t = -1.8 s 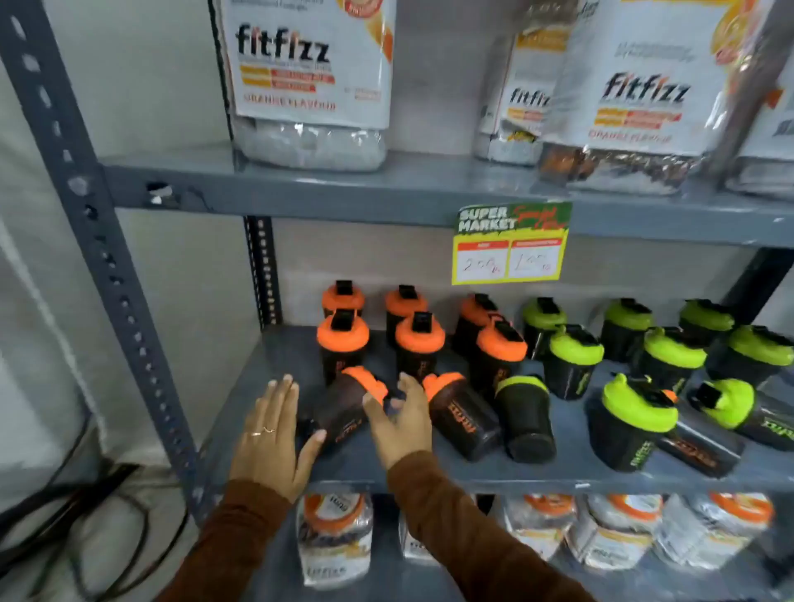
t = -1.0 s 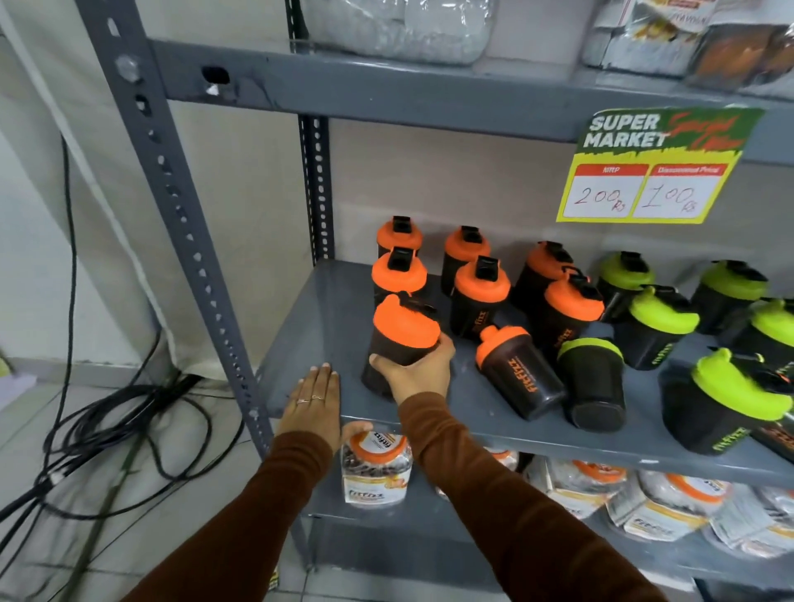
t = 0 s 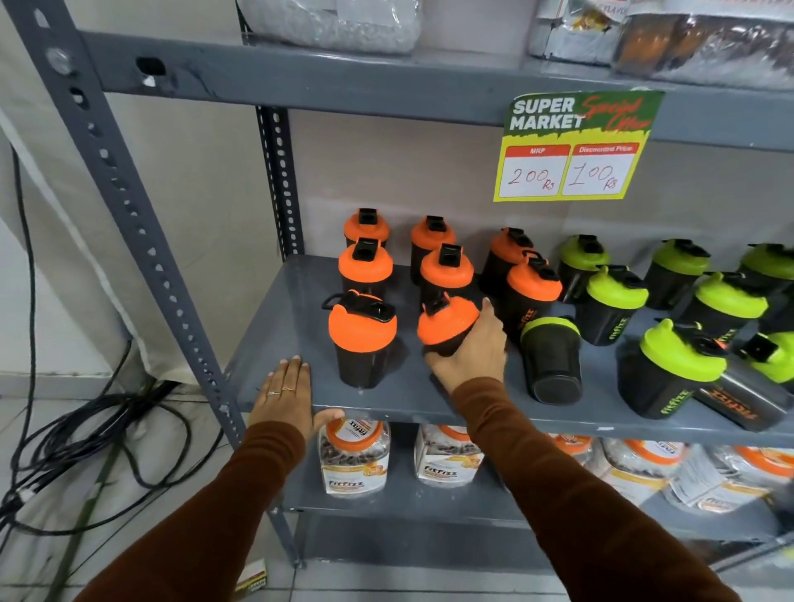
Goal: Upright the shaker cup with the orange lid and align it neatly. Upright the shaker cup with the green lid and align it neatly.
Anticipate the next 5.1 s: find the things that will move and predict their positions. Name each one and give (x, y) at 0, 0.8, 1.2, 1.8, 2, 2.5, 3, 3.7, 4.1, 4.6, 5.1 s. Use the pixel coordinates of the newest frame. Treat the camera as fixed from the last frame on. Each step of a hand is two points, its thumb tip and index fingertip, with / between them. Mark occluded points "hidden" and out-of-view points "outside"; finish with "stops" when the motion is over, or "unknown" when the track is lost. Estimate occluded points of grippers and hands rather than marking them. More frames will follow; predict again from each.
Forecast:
black shaker cup with orange lid: (449, 328) (442, 344) stops
black shaker cup with green lid: (552, 359) (545, 355) (572, 323) outside outside outside outside stops
black shaker cup with orange lid: (742, 396) (742, 396) (742, 396) (742, 396) (742, 396) (742, 396) (761, 338) (578, 326) (551, 345) (540, 347) (540, 347)
left hand: (342, 405)/(304, 356) (478, 457)/(468, 425) (528, 440)/(491, 427) (620, 416)/(559, 389) (598, 419)/(567, 378) (596, 418)/(570, 376) (599, 416)/(573, 374) (530, 405)/(490, 413) (518, 405)/(483, 412) (660, 465)/(672, 433) (773, 442)/(726, 407)
right hand: (430, 352)/(486, 300) (544, 337)/(602, 336) (566, 329)/(619, 309) outside outside outside (742, 368)/outside (557, 361)/(593, 308) (528, 374)/(569, 331) (764, 435)/(771, 430) outside

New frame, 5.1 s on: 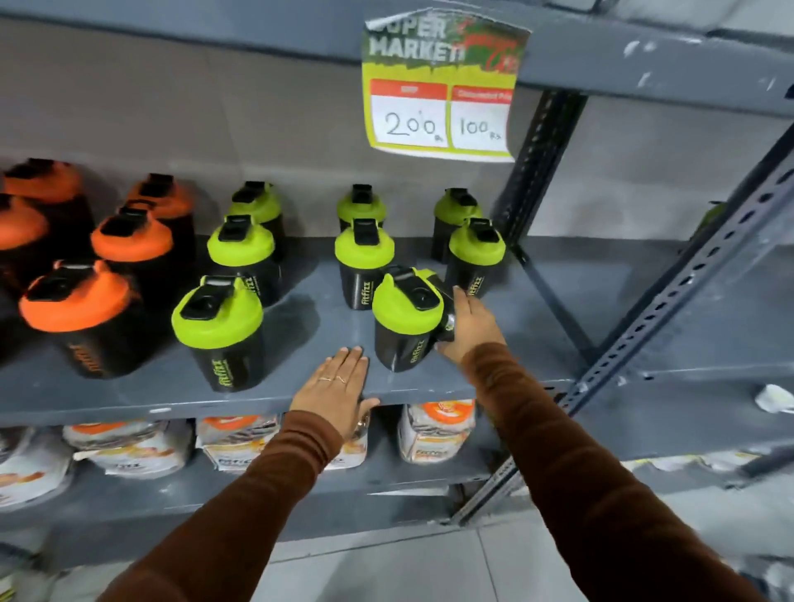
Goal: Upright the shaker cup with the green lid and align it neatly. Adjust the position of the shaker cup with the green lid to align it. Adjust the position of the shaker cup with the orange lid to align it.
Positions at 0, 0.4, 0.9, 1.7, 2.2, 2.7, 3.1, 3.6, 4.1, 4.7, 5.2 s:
black shaker cup with green lid: (407, 319) (407, 319) (406, 319) (378, 319) (377, 325) (379, 325) (379, 326) (386, 329) stops
black shaker cup with green lid: (444, 310) (480, 318) (491, 320) (491, 320) (494, 324) (495, 325) (496, 325) (511, 334) stops
left hand: (376, 399)/(357, 366) (390, 394)/(365, 346) (427, 366)/(360, 322) (402, 371)/(351, 319) (398, 375)/(351, 327) (394, 380)/(349, 325) (392, 379)/(347, 323) (351, 408)/(323, 366) (105, 374)/(9, 344) (126, 361)/(51, 315) (118, 372)/(52, 331)
right hand: (434, 345)/(458, 288) (470, 355)/(516, 320) (471, 352)/(527, 340) (468, 369)/(530, 317) (475, 375)/(531, 320) (477, 376)/(532, 318) (475, 376)/(531, 320) (362, 388)/(416, 338) (191, 386)/(283, 321) (194, 374)/(268, 319) (195, 375)/(270, 321)

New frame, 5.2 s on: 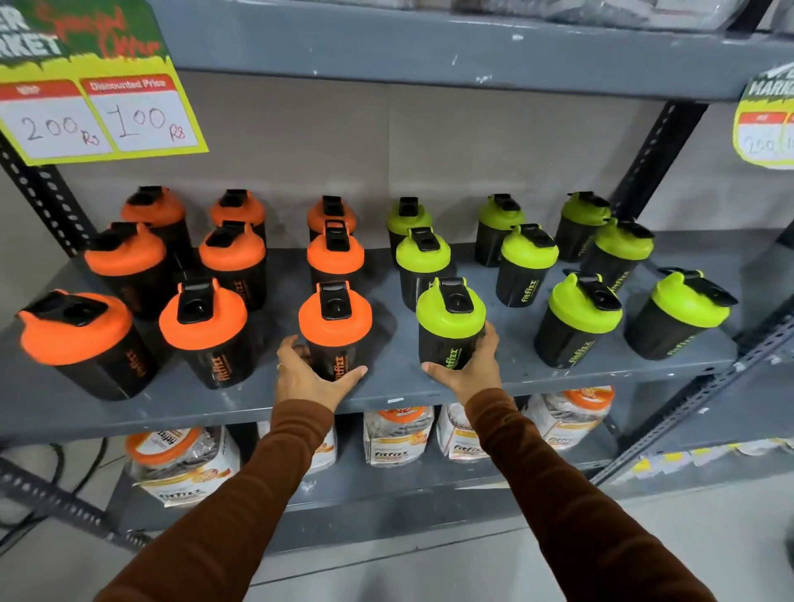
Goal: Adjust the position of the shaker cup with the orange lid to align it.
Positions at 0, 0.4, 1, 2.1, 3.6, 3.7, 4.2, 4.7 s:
black shaker cup with orange lid: (88, 345) (88, 345) (88, 345) (80, 352) (65, 352) (62, 351) (78, 351) (77, 355)
black shaker cup with orange lid: (208, 334) (208, 334) (208, 334) (236, 335) (233, 339) stops
left hand: (361, 367)/(299, 335) (364, 379)/(290, 341) (193, 402)/(154, 401) (142, 394)/(62, 344) (124, 400)/(45, 337) (114, 394)/(49, 337) (123, 409)/(84, 348) (115, 415)/(72, 356)
right hand: (423, 368)/(473, 318) (415, 377)/(481, 318) (226, 414)/(254, 368) (194, 391)/(258, 335) (188, 399)/(257, 331) (192, 397)/(260, 332) (205, 401)/(263, 335) (203, 404)/(259, 336)

